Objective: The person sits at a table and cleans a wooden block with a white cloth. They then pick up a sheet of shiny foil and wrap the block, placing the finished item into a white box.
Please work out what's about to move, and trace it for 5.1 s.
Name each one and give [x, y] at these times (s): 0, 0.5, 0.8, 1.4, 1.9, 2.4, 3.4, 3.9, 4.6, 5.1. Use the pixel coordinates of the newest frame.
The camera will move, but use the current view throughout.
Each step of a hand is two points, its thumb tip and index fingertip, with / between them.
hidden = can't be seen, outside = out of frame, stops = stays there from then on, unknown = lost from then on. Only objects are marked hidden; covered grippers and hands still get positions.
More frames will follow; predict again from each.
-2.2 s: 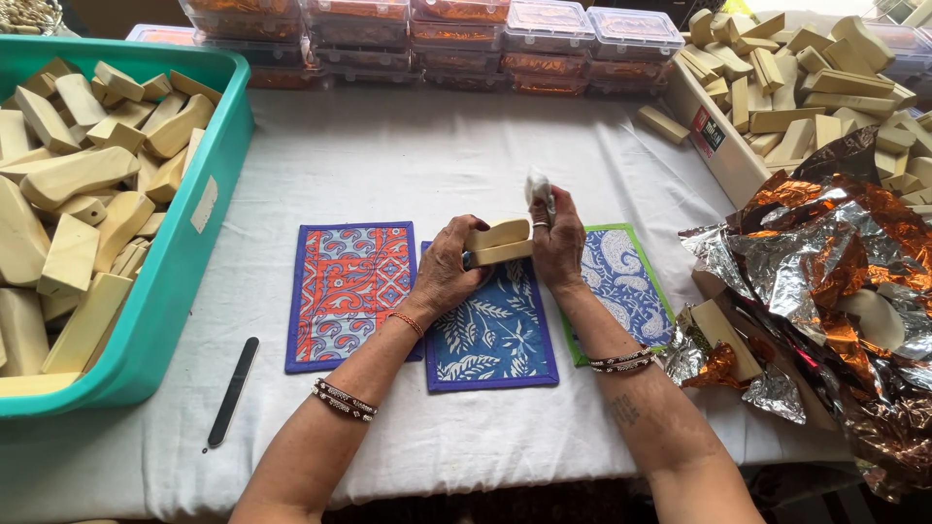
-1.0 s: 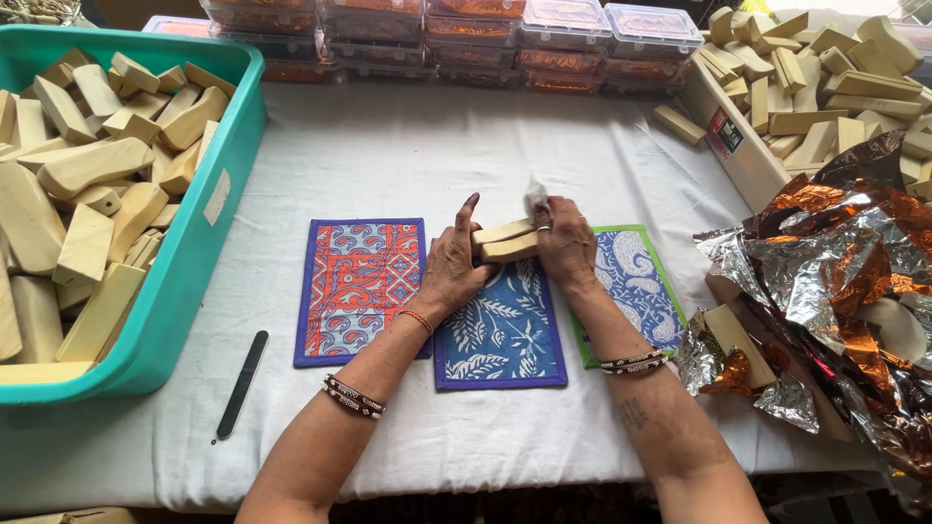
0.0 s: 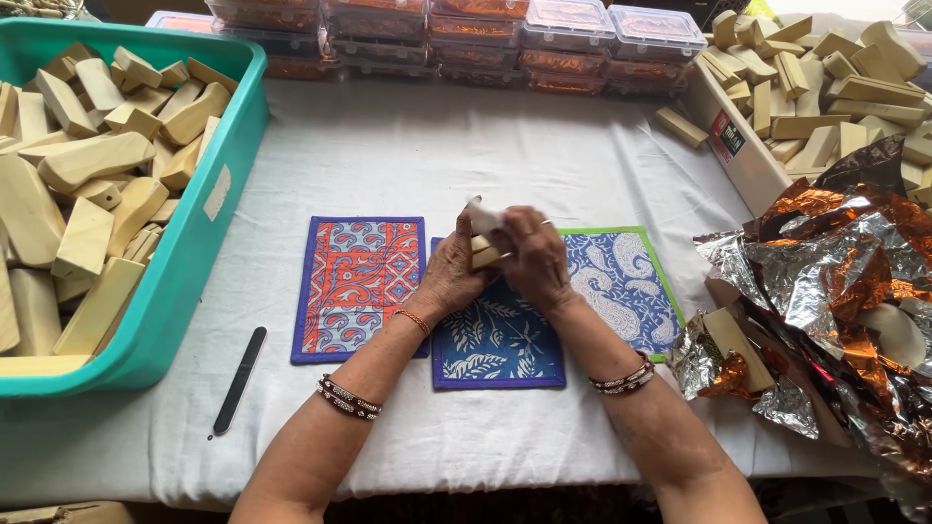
pair of pale wooden blocks: [488, 250] [497, 237] [489, 244] [489, 237] [492, 243] [494, 238] [514, 231] [505, 241] [506, 242] [497, 249]
white cloth: [482, 217] [557, 210] [572, 216] [572, 216] [572, 216] [550, 214] [460, 230] [543, 201] [543, 200] [500, 217]
left hand: [488, 268]/[477, 195] [498, 254]/[465, 194] [480, 234]/[456, 198] [487, 249]/[478, 217] [488, 246]/[481, 227] [488, 262]/[461, 232] [488, 262]/[470, 241] [501, 270]/[476, 239] stops
right hand: [494, 231]/[503, 222] [542, 211]/[558, 186] [501, 266]/[493, 225] [500, 266]/[495, 216] [505, 246]/[504, 222] [559, 221]/[560, 211] [486, 234]/[477, 211] [555, 210]/[549, 187] [552, 205]/[554, 187] [519, 215]/[517, 210]

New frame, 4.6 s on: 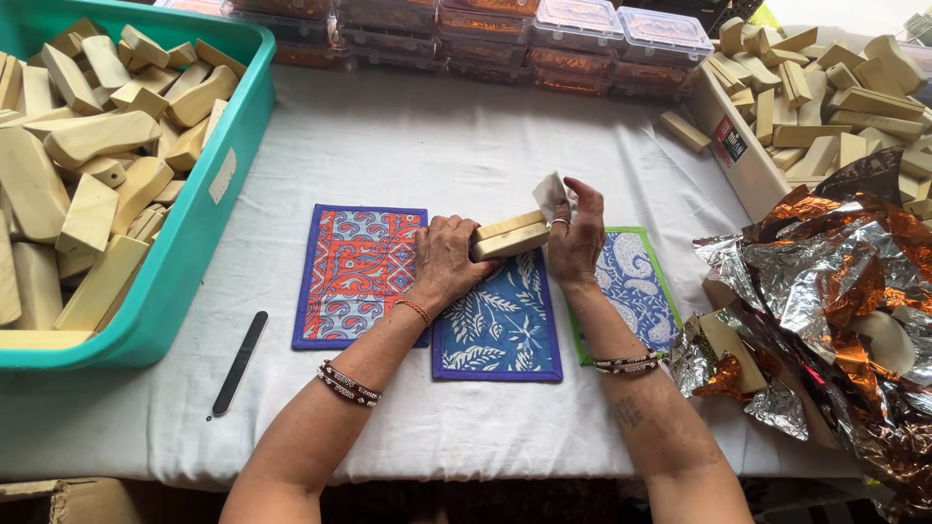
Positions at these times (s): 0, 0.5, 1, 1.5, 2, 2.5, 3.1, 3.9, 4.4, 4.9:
pair of pale wooden blocks: [511, 236] [501, 242] [526, 230] [502, 241] [508, 238] [500, 236] [527, 228] [496, 228] [491, 233] [502, 231]
white cloth: [550, 195] [506, 211] [465, 227] [512, 212] [530, 202] [485, 227] [464, 225] [579, 228] stops
left hand: [503, 266]/[478, 234] [499, 266]/[480, 235] [489, 257]/[475, 237] [505, 261]/[481, 222] [500, 263]/[481, 228] [490, 251]/[478, 225] [486, 254]/[476, 233] [489, 250]/[473, 207] [487, 230]/[465, 200] [487, 226]/[467, 200]
right hand: [558, 201]/[561, 183] [525, 210]/[524, 204] [479, 237]/[474, 220] [525, 219]/[522, 196] [546, 208]/[545, 196] [488, 232]/[483, 212] [472, 242]/[468, 215] [519, 216]/[513, 197] [510, 226]/[510, 210] [695, 305]/[694, 300]

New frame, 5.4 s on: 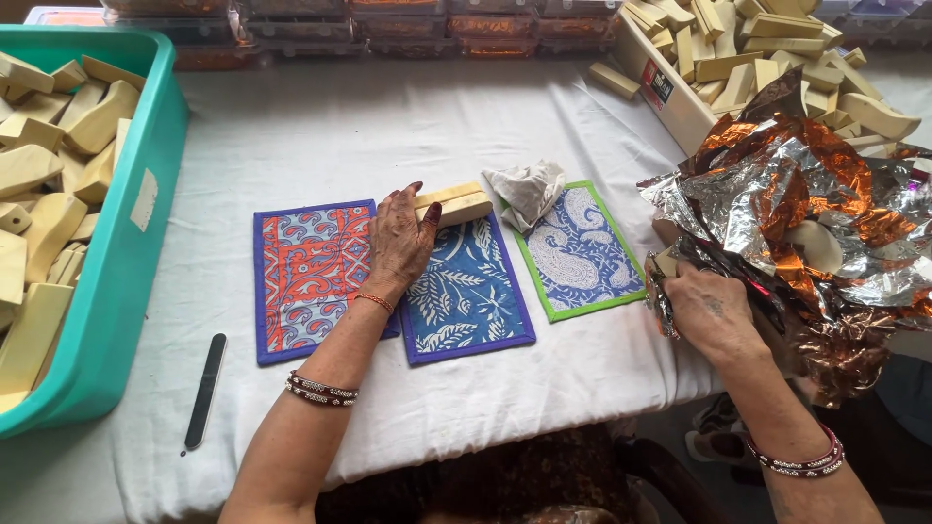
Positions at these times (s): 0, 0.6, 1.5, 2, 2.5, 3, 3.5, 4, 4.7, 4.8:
pair of pale wooden blocks: [453, 205] [451, 206] [459, 210] [469, 198] [450, 220] [458, 217] [447, 220] [450, 219] [430, 224] [427, 214]
white cloth: [524, 191] [524, 191] [507, 187] [422, 193] [445, 183] [472, 172] [430, 199] [445, 179] [412, 198] [425, 198]
left hand: [440, 205]/[417, 186] [440, 209]/[417, 186] [453, 237]/[428, 183] [439, 225]/[394, 165] [457, 243]/[407, 162] [459, 244]/[402, 162] [447, 235]/[400, 160] [458, 245]/[414, 166] [437, 208]/[429, 216] [437, 205]/[429, 218]
right hand: [682, 298]/[680, 300] [618, 269]/[622, 277] [512, 195]/[520, 179] [424, 220]/[422, 201] [468, 193]/[458, 175] [495, 180]/[493, 178] [441, 208]/[434, 194] [466, 198]/[460, 178] [433, 211]/[428, 197] [445, 194]/[445, 192]

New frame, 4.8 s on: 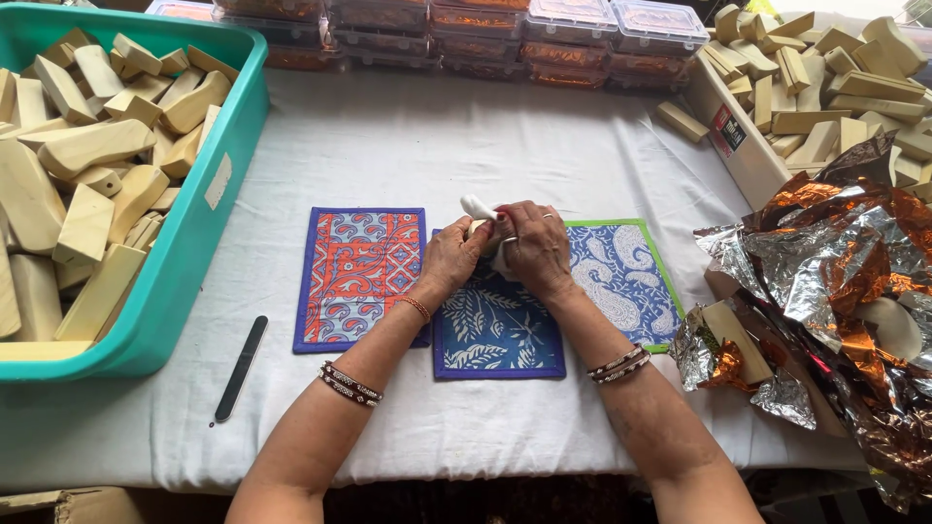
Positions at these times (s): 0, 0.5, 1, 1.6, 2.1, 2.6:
pair of pale wooden blocks: [479, 230] [510, 230] stops
white cloth: [482, 215] [563, 225] stops
pile of orange and silver foil sheets: [833, 279] [833, 279] [833, 279] [891, 278] [896, 283] [900, 284]
right hand: [501, 214]/[501, 211] [557, 198]/[576, 176] [801, 224]/[862, 177] [788, 274]/[798, 279] [798, 280]/[810, 305] [796, 276]/[805, 289]

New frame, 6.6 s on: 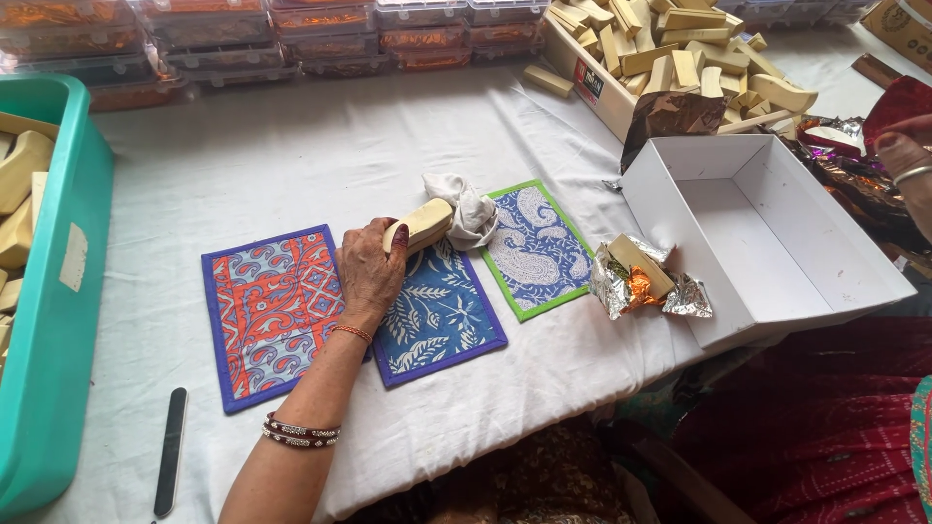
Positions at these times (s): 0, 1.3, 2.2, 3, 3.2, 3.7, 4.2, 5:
white cloth: [465, 210] [465, 210] [465, 210] [465, 210] [465, 210] [465, 210] [440, 199] [421, 209]
brown and silver foil sheet: [670, 119] [505, 174] [447, 227] [712, 190] [707, 198] [726, 234] stops
left hand: [405, 231]/[395, 227] [457, 261]/[405, 193] [432, 251]/[401, 194] [424, 245]/[388, 188] [417, 242]/[397, 194] [414, 242]/[378, 198] [408, 251]/[384, 205] [408, 250]/[395, 217]
right hand: [877, 157]/[880, 151] [507, 175]/[502, 163] [498, 246]/[506, 162] [722, 188]/[737, 164] [696, 207]/[714, 169] [616, 160]/[622, 135] [451, 225]/[441, 204] [427, 205]/[425, 195]

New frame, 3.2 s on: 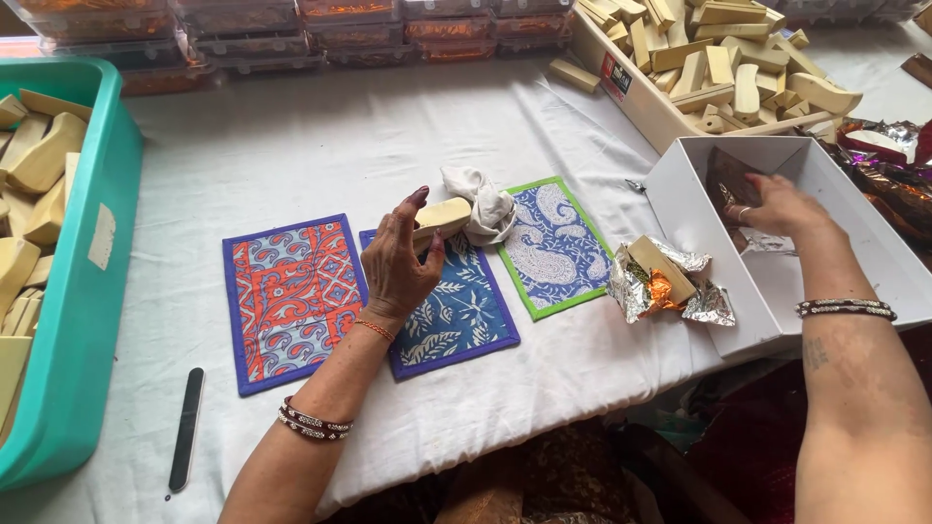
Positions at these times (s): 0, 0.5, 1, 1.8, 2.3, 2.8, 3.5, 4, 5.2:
pair of pale wooden blocks: [440, 220] [433, 224] [431, 220] [430, 221] [427, 228] [426, 233] [429, 233] [437, 227] [443, 222]
white cloth: [484, 205] [484, 205] [462, 191] [443, 201] [414, 212] [433, 197] [440, 196] [464, 193] [587, 172]
brown and silver foil sheet: [743, 199] [762, 236] [762, 236] [762, 236] [762, 236] [762, 236] hidden hidden hidden
left hand: [437, 234]/[419, 185] [434, 234]/[399, 189] [428, 243]/[406, 196] [428, 241]/[416, 209] [423, 237]/[410, 215] [441, 256]/[411, 220] stops
right hand: [730, 208]/[752, 170] [646, 156]/[654, 130] [473, 219]/[464, 197] [449, 197]/[447, 188] [432, 218]/[422, 198] [446, 202]/[446, 182] [449, 202]/[452, 181] [473, 187]/[471, 188] [490, 160]/[494, 145]

